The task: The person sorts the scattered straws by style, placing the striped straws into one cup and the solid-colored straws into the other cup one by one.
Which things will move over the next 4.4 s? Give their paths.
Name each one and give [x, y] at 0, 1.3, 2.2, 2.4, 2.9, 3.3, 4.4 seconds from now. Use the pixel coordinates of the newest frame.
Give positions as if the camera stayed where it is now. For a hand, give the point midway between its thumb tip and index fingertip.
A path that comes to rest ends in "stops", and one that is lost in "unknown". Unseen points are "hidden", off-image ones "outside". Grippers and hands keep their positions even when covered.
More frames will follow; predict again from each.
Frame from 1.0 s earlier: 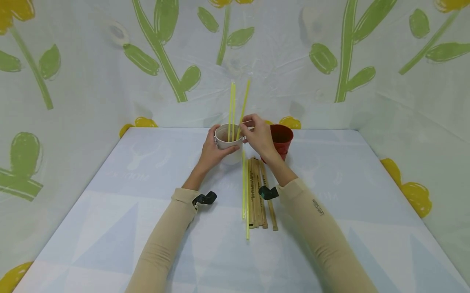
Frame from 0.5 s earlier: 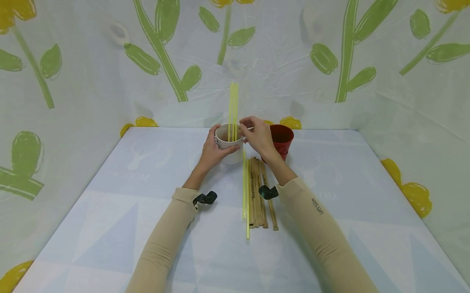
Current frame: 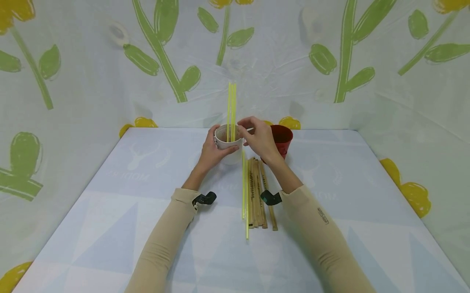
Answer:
right hand: [237, 126] [241, 148] [238, 169] [238, 169] [239, 177] stops

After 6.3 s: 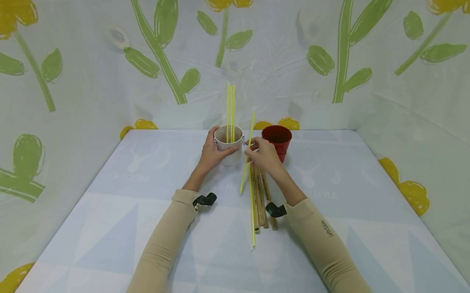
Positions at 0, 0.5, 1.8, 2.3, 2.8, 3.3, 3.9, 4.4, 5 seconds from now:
yellow plastic straw: [248, 151] [248, 142] [250, 121] [252, 98] [249, 96] [243, 109] [237, 115] [233, 116] [232, 115]
right hand: [245, 148] [247, 137] [248, 121] [248, 99] [244, 103] [240, 115] [235, 124] [234, 122] [238, 128]

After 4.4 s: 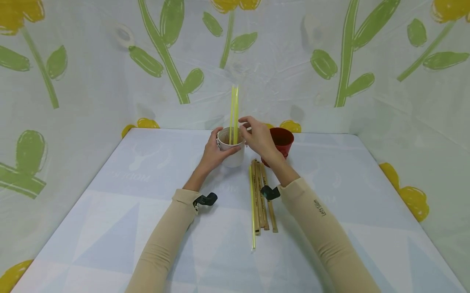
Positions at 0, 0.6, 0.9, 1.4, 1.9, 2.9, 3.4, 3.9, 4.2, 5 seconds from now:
right hand: [238, 124] [242, 130] [243, 135] [246, 145] [247, 155] [244, 171] [244, 178] [245, 184] [244, 188] [241, 189]

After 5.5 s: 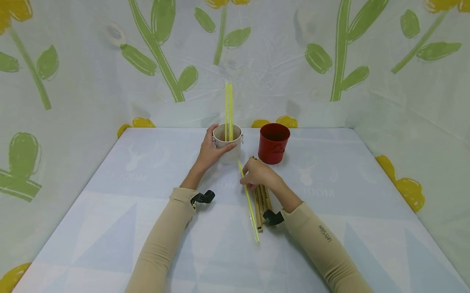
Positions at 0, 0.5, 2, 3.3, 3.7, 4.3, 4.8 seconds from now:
yellow plastic straw: [248, 200] [249, 196] [249, 179] [247, 142] [244, 119] [241, 91] [240, 100]
right hand: [239, 180] [241, 178] [245, 162] [246, 137] [242, 116] [239, 92] [238, 100]

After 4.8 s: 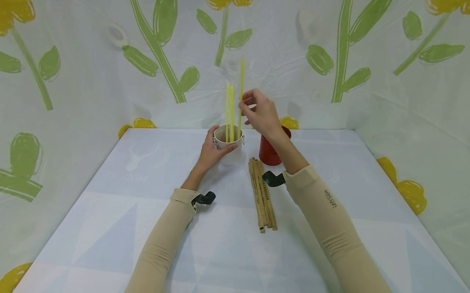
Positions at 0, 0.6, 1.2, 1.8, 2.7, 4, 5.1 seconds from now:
yellow plastic straw: [241, 101] [237, 113] [234, 116] [233, 116] [232, 115] [232, 115] hidden
left hand: [227, 135] [226, 135] [226, 135] [227, 135] [226, 135] [224, 133] [236, 127]
right hand: [239, 101] [234, 118] [232, 125] [232, 127] [230, 133] [241, 138] [265, 129]

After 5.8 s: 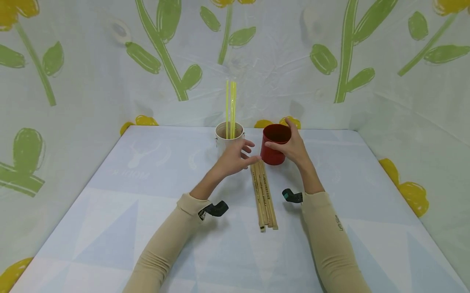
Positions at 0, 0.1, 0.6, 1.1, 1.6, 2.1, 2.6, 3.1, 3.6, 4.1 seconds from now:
brown paper-wrapped straw: [258, 195] [258, 195] [258, 195] [257, 195] [252, 194] [249, 193] [247, 192] [246, 191] [245, 186] [249, 176]
left hand: [256, 153] [255, 157] [255, 169] [256, 177] [255, 177] [252, 174] [252, 173] [250, 171] [248, 164] [251, 154]

